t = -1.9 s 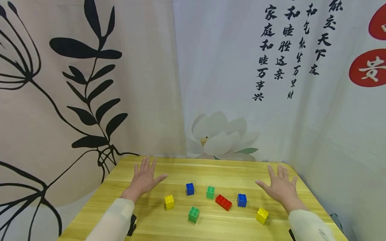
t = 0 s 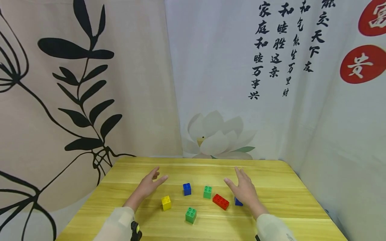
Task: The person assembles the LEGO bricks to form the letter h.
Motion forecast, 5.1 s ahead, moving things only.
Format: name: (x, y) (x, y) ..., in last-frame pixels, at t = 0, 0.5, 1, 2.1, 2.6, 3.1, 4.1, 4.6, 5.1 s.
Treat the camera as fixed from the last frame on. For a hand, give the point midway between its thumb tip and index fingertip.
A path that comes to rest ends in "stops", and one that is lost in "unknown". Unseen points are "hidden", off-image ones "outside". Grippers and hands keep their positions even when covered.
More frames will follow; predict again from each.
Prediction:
left hand: (159, 171) (159, 181) (161, 188) (163, 203) (163, 206) (164, 207) (163, 207) stops
right hand: (227, 172) (225, 178) (216, 186) (201, 201) (192, 212) (191, 216) (193, 216) stops

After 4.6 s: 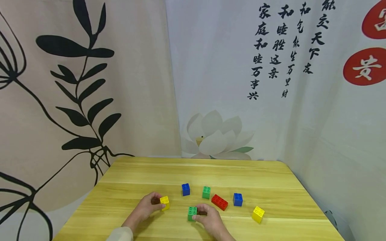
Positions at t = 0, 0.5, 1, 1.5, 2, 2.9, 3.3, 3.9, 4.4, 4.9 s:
yellow square LEGO brick: (165, 203) (164, 201) (170, 195) (177, 193) (181, 195) (188, 201) (190, 203) (191, 206) stops
left hand: (161, 202) (160, 199) (166, 194) (173, 191) (178, 192) (185, 199) (186, 202) (188, 204) stops

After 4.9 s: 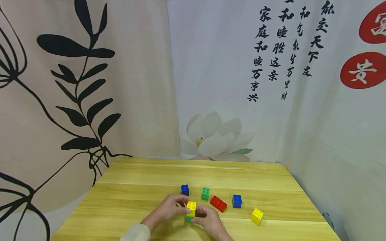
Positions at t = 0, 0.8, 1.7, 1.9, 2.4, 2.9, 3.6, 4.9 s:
yellow square LEGO brick: (191, 208) (191, 209) (191, 208) (191, 208) (187, 208) (178, 206) (165, 203) (160, 202)
green square LEGO brick: (190, 218) (190, 219) (190, 219) (190, 219) (186, 219) (178, 217) (165, 214) (161, 212)
left hand: (188, 206) (188, 206) (188, 206) (188, 207) (184, 206) (175, 203) (162, 200) (160, 184)
right hand: (188, 214) (188, 214) (188, 214) (188, 213) (191, 212) (195, 209) (203, 206) (224, 189)

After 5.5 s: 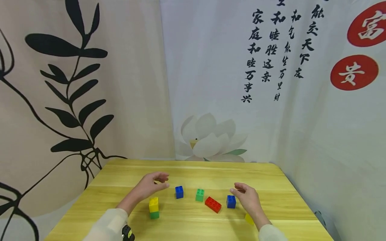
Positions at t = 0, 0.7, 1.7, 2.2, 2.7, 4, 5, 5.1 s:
yellow square LEGO brick: (249, 219) (249, 219) (249, 219) (251, 216) (251, 216) (250, 215) (244, 214) (243, 213)
blue square LEGO brick: (231, 202) (231, 202) (231, 202) (231, 202) (231, 202) (231, 202) (228, 195) (227, 194)
left hand: (166, 179) (178, 180) (194, 184) (210, 188) (220, 191) (227, 198) (224, 193) (223, 192)
right hand: (229, 186) (242, 190) (249, 205) (249, 211) (247, 214) (247, 215) (242, 212) (241, 212)

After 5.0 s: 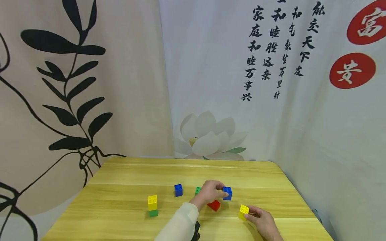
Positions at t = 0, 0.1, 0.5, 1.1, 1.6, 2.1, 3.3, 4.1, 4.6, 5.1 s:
yellow square LEGO brick: (244, 212) (243, 211) (237, 210) (228, 210) (221, 210) (215, 211) (215, 214) stops
blue square LEGO brick: (227, 193) (226, 193) (222, 189) (218, 188) (217, 191) (215, 194) (215, 202) stops
left hand: (223, 191) (222, 191) (218, 187) (215, 186) (213, 187) (211, 191) (211, 200) stops
right hand: (241, 210) (240, 210) (235, 208) (226, 207) (218, 208) (212, 209) stops

